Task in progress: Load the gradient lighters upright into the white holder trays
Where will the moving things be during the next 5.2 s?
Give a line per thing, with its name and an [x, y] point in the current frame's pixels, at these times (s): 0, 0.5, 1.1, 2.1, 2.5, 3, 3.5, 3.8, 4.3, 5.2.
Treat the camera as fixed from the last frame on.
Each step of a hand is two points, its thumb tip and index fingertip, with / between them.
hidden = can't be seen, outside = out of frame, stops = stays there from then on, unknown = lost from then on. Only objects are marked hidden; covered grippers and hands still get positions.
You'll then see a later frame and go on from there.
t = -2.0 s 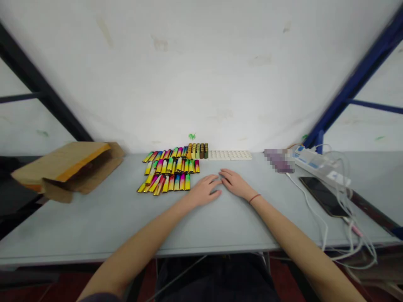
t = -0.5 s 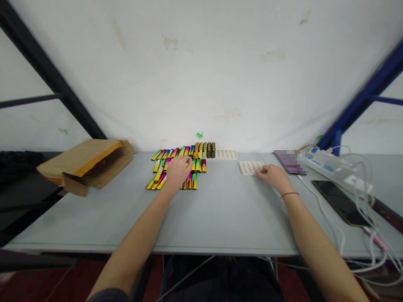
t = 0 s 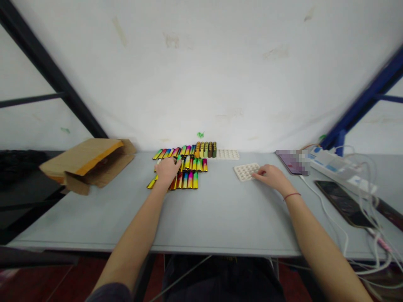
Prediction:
white holder tray: [247, 171] [242, 172] [239, 171] [238, 172] [238, 172] [236, 173] [235, 176] [236, 177] [233, 175] [232, 176]
green-yellow gradient lighter: hidden [178, 163] [202, 154] [209, 171] [209, 170] [215, 167] [238, 164] [244, 166] stops
magenta-yellow gradient lighter: [205, 165] [205, 165] [205, 165] [205, 165] [205, 165] [205, 165] [205, 165] [205, 165] [210, 164] [218, 161]
left hand: [180, 160]/[177, 166] [182, 159]/[179, 163] [204, 146]/[206, 151] [209, 164]/[210, 174] [208, 163]/[209, 174] [214, 158]/[214, 165] [237, 162]/[238, 162] [245, 166]/[245, 164] [224, 159]/[222, 162] [217, 164]/[218, 160]
right hand: [253, 174]/[258, 178] [249, 174]/[247, 171] [244, 174]/[242, 167] [244, 174]/[242, 169] [244, 175]/[242, 169] [244, 183]/[245, 165] [240, 187]/[240, 171] stops

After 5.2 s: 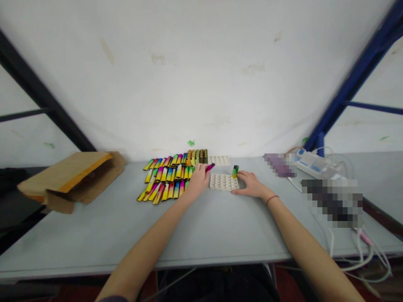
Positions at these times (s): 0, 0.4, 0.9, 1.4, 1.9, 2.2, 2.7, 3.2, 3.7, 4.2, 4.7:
magenta-yellow gradient lighter: [208, 169] [208, 174] [207, 180] [206, 182] [205, 181] [204, 181] [206, 181] [211, 175] [229, 172] [232, 174] [233, 174]
left hand: [208, 171]/[210, 167] [213, 175]/[211, 176] [207, 173]/[211, 183] [208, 176]/[208, 184] [207, 176]/[208, 183] [206, 176]/[207, 183] [207, 171]/[210, 182] [217, 177]/[215, 176] [232, 175]/[232, 171] [234, 176]/[234, 174] [216, 175]/[215, 172]

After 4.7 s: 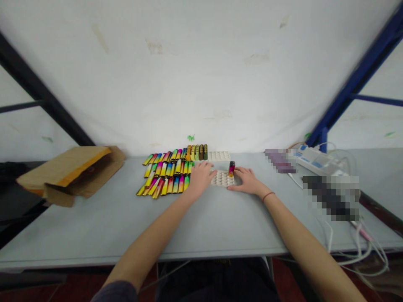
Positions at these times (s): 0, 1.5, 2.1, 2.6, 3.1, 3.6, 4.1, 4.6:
green-yellow gradient lighter: hidden [208, 164] [203, 171] [199, 172] [200, 173] [222, 170] [232, 172] [231, 172]
left hand: [216, 171]/[215, 168] [210, 167]/[208, 165] [205, 162]/[207, 171] [197, 163]/[201, 173] [197, 164]/[202, 175] [226, 167]/[226, 168] [234, 173]/[237, 168] [201, 165]/[203, 163]

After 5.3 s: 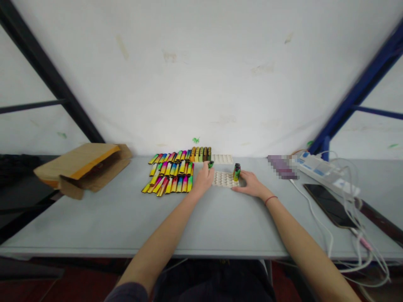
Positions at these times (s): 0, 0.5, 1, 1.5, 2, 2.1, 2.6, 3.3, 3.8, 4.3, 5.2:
green-yellow gradient lighter: [210, 166] [208, 168] [205, 170] [206, 169] [224, 172] [227, 174] [232, 175] stops
green-yellow gradient lighter: [190, 184] [190, 184] [190, 184] [190, 184] [190, 184] [190, 184] [190, 184] [190, 184] [199, 180] [203, 173] [196, 174]

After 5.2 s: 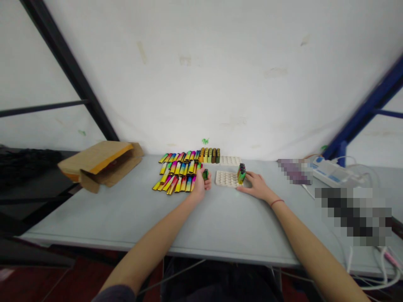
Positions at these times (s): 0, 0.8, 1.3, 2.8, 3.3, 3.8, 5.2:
green-yellow gradient lighter: [205, 174] [205, 175] [224, 170] [240, 181] stops
magenta-yellow gradient lighter: [194, 184] [194, 184] [194, 184] [195, 183] [209, 179] [213, 172] [219, 167]
left hand: [204, 165]/[207, 177] [203, 167]/[206, 177] [226, 169]/[225, 171] [199, 181]/[194, 181] [210, 182]/[207, 183] [215, 162]/[216, 173] [219, 165]/[220, 166]

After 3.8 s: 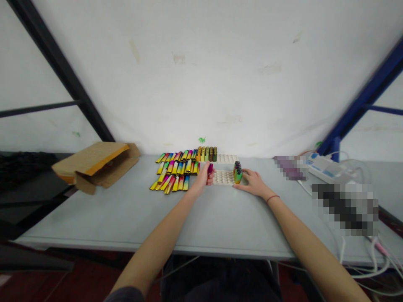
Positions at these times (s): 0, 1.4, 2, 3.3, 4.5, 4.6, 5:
magenta-yellow gradient lighter: [210, 170] [215, 166] [224, 170] stops
red-yellow gradient lighter: hidden hidden hidden [172, 179] [208, 166] [209, 167] [205, 170]
left hand: [212, 161]/[213, 171] [215, 164]/[217, 165] [224, 171]/[226, 165] [175, 180]/[172, 180] [205, 156]/[211, 163] [206, 156]/[211, 163] [202, 159]/[206, 171]

